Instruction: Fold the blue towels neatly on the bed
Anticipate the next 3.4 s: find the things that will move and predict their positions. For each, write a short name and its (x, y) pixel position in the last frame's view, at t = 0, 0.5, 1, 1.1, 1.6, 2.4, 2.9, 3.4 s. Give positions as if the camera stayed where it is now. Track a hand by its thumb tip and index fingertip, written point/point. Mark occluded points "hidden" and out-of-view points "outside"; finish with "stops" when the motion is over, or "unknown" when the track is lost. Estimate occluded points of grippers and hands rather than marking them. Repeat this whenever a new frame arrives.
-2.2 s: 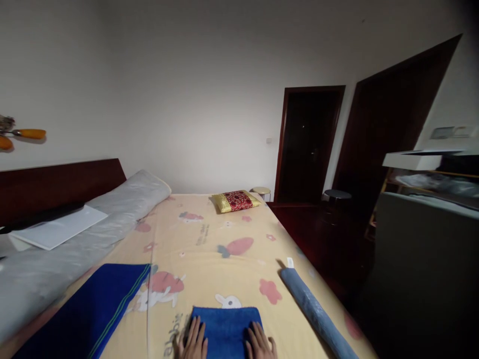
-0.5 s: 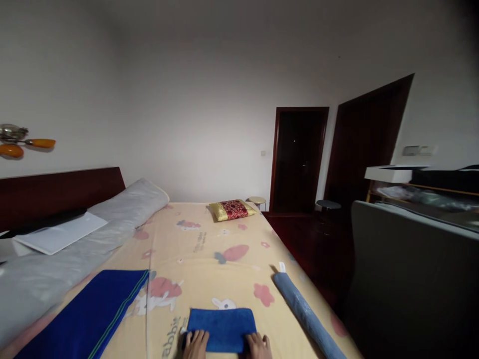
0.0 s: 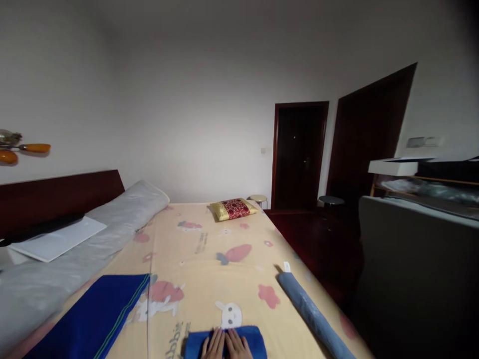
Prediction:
plain blue towel: (227, 343) (227, 347) (226, 346) (226, 348) (223, 345) (223, 356) (223, 354) (219, 345)

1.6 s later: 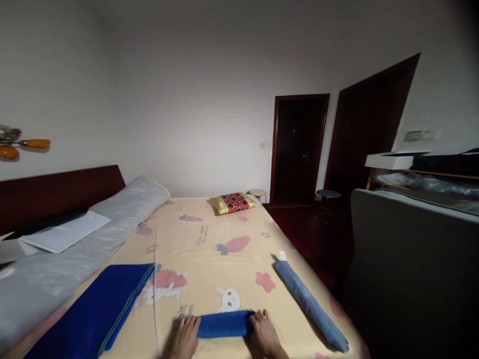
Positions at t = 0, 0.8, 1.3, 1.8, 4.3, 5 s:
plain blue towel: (224, 324) (223, 332) (223, 330) (220, 323) (283, 294) (283, 294)
blue towel with green trim: (93, 309) (93, 309) (93, 309) (93, 309) (99, 308) (104, 303)
left hand: (191, 337)/(199, 320) (208, 349)/(212, 319) (205, 350)/(211, 319) (194, 348)/(200, 326) (101, 333)/(104, 332) (117, 274)/(117, 282)
right hand: (255, 334)/(248, 321) (238, 344)/(233, 316) (246, 350)/(235, 315) (251, 316)/(245, 304) (279, 292)/(273, 267) unknown

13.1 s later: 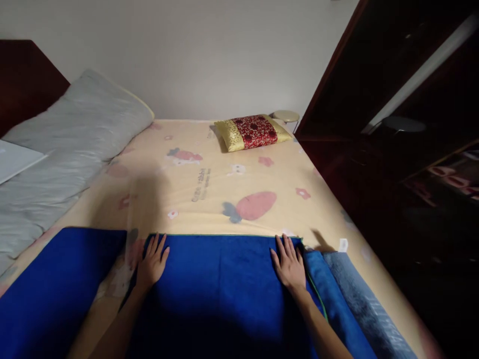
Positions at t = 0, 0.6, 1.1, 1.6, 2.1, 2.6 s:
left hand: (167, 249)/(165, 235) (194, 288)/(194, 267) (167, 318)/(168, 291) outside/(140, 327) outside/(177, 336) outside/(155, 341)
right hand: (275, 250)/(279, 236) (266, 290)/(269, 268) (256, 329)/(262, 302) outside/(307, 336) outside/(313, 346) outside/(305, 347)

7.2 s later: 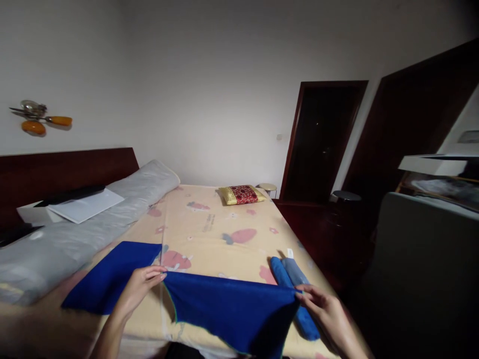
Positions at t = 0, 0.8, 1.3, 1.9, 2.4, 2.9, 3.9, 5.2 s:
blue towel with green trim: (232, 310) (228, 335) (224, 235) (223, 295) (224, 296) (223, 302) (223, 298) (224, 297)
left hand: (169, 275)/(167, 271) (163, 281)/(161, 283) (174, 227)/(173, 226) (176, 330)/(173, 330) (206, 296)/(209, 287) (217, 319)/(220, 300) (192, 322)/(194, 304) (202, 268)/(202, 257)
right hand: (296, 292)/(293, 290) (299, 301)/(303, 308) (278, 238)/(278, 242) (268, 336)/(273, 341) (247, 311)/(243, 303) (222, 324)/(223, 306) (250, 330)/(250, 311) (247, 271)/(248, 260)

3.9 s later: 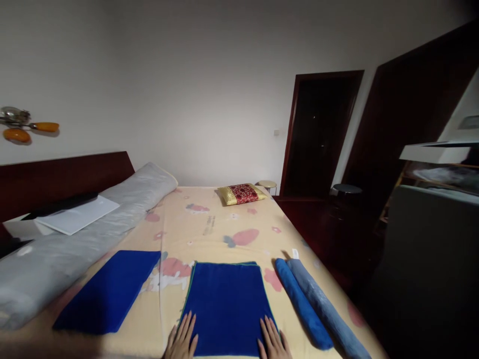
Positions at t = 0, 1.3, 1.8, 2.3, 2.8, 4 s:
left hand: (195, 335)/(196, 315) (203, 275)/(203, 263) (227, 294)/(230, 278) (203, 328)/(210, 309) outside/(194, 328) (170, 348)/(177, 343)
right hand: (257, 340)/(256, 319) (250, 275)/(251, 263) (233, 291)/(232, 278) (256, 337)/(248, 316) (279, 353)/(270, 336) (287, 345)/(279, 348)

